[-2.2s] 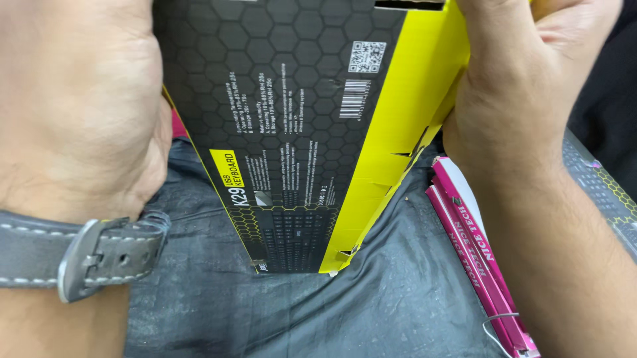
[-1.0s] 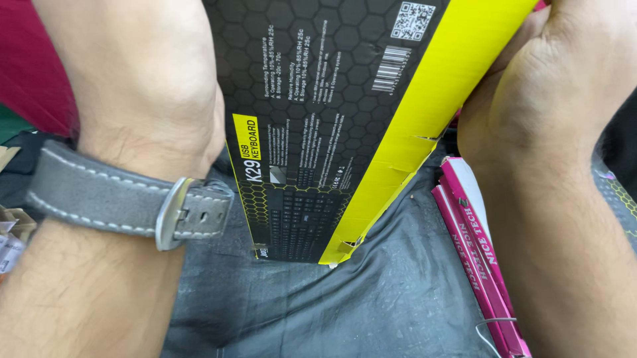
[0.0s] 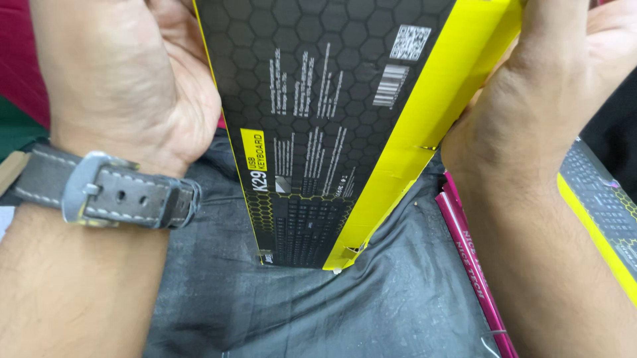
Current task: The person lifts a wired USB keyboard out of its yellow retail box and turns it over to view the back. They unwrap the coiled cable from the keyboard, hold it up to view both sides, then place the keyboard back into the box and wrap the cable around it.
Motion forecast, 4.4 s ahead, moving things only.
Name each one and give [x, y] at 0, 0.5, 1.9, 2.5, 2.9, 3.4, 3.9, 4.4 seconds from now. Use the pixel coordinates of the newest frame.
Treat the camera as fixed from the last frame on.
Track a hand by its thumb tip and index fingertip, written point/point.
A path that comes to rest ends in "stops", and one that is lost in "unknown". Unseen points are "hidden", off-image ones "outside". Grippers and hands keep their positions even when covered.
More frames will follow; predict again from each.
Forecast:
yellow and black Jedel keyboard box: [323, 144] [329, 147] [282, 226] [268, 260] [264, 269] [268, 271] [271, 260] [265, 261]
right hand: outside/[508, 16] outside [321, 252]/[305, 221] [327, 304]/[366, 248] [371, 276]/[413, 256] [371, 269]/[410, 260] [369, 250]/[418, 255] [374, 261]/[397, 262]

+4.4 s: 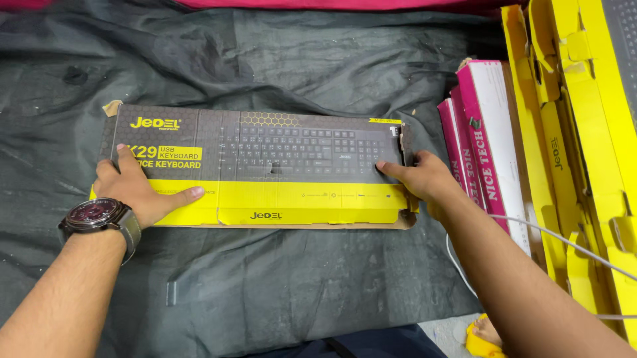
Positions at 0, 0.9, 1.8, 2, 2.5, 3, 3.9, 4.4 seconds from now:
yellow and black Jedel keyboard box: [257, 167] [256, 158] [245, 154] [252, 153] [253, 155] [255, 159] stops
left hand: [198, 197]/[114, 144] [160, 149]/[144, 163] [140, 141]/[127, 154] [139, 138]/[130, 153] [149, 145]/[121, 156] [152, 150]/[119, 150] [147, 151]/[119, 151] [156, 152]/[112, 137]
right hand: [381, 168]/[406, 168] [400, 118]/[395, 138] [413, 124]/[391, 133] [411, 124]/[391, 133] [403, 117]/[389, 130] [409, 127]/[390, 135] [409, 139]/[398, 128] [403, 149]/[394, 143]

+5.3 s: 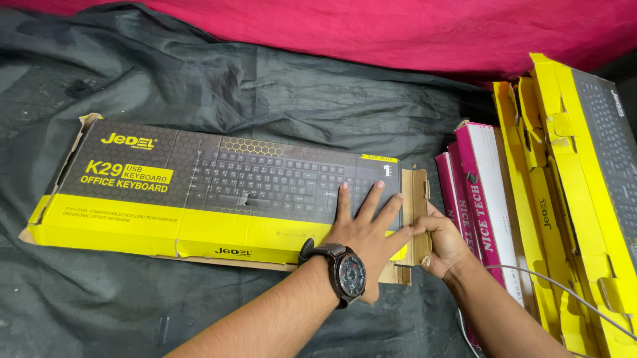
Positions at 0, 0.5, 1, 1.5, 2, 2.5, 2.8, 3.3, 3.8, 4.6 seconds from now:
yellow and black Jedel keyboard box: [231, 196] [224, 192] [214, 184] [220, 201] [230, 196] [229, 195] [235, 194] [233, 191] [237, 193] [241, 207]
left hand: [365, 284]/[415, 224] [399, 248]/[406, 216] [413, 213]/[409, 208] [291, 224]/[272, 198] [95, 175]/[63, 189] [67, 166]/[83, 173] [92, 175]/[74, 171] [89, 155]/[88, 158] [74, 159]/[67, 165] [112, 145]/[80, 171]
right hand: [409, 225]/[397, 192] [410, 199]/[386, 203] [397, 204]/[378, 206] [379, 202]/[372, 196] [387, 194]/[378, 188] [387, 195]/[378, 188] [388, 194]/[380, 190] [386, 192]/[378, 188] [386, 189]/[377, 185] [387, 166]/[375, 181]

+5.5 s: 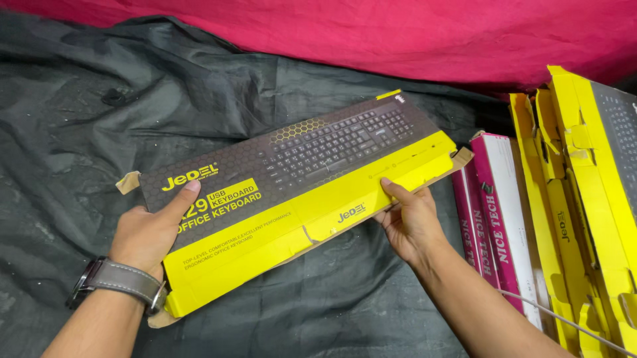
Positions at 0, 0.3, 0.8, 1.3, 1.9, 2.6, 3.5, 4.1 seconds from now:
yellow and black Jedel keyboard box: [299, 194] [301, 197] [300, 191] [295, 183] [292, 177] [297, 186] [291, 190] [184, 213]
left hand: [192, 188]/[190, 198] [236, 225]/[165, 183] [306, 237]/[304, 191] [304, 219]/[305, 180] [306, 231]/[300, 202] [304, 247]/[310, 201] [270, 219]/[281, 204] [265, 308]/[244, 335]
right hand: [387, 178]/[387, 167] [394, 189]/[384, 179] [405, 194]/[382, 182] [395, 191]/[380, 180] [373, 193]/[373, 188] [358, 177]/[352, 169] [331, 162]/[299, 172] [227, 186]/[220, 186]

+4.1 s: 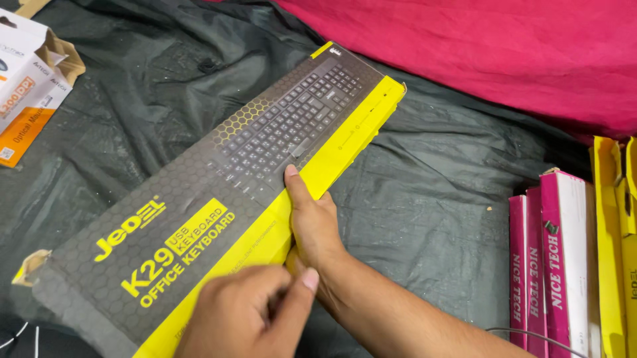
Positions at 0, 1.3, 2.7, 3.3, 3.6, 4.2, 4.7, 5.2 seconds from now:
yellow and black Jedel keyboard box: [249, 184] [12, 175] [253, 131] stops
left hand: [302, 291]/[276, 311] outside/[46, 219] [154, 189]/[196, 218] [500, 262]/[481, 252] [613, 261]/[599, 263] outside outside outside
right hand: [290, 169]/[280, 167] [107, 161]/[121, 147] [250, 157]/[243, 151] [561, 235]/[590, 219] outside outside outside outside

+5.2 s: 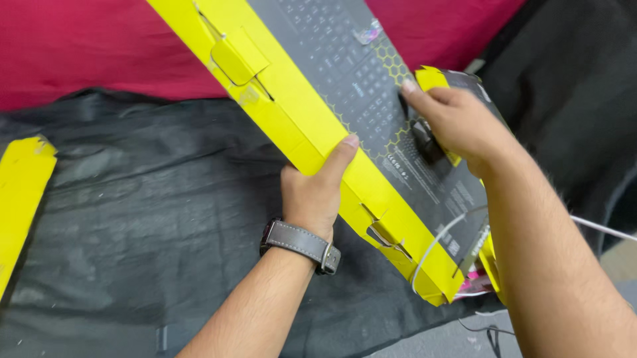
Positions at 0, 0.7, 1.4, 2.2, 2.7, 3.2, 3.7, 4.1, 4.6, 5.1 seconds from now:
yellow and black Jedel keyboard box with purple sticker: [348, 124] [156, 176] [194, 219] [223, 153] [223, 153] [223, 153] [226, 167] [213, 171] [198, 167] [112, 216]
black wired USB keyboard: hidden hidden hidden [238, 205] [230, 212] [237, 216] [230, 155] [238, 110] [329, 87] [286, 96]
left hand: [352, 141]/[347, 135] [173, 194]/[169, 182] [179, 240]/[219, 242] [157, 221]/[116, 192] [158, 221]/[119, 192] [220, 251]/[224, 269] [219, 262]/[222, 238] [203, 259]/[218, 235] [120, 230]/[130, 223] [26, 190]/outside
right hand: [405, 94]/[414, 118] [310, 187]/[337, 182] [223, 284]/[179, 224] [296, 174]/[326, 148] [237, 234]/[248, 179] [248, 263]/[226, 195] [247, 166]/[246, 153] [251, 116]/[251, 106] [332, 72]/[334, 61] [305, 75]/[302, 70]

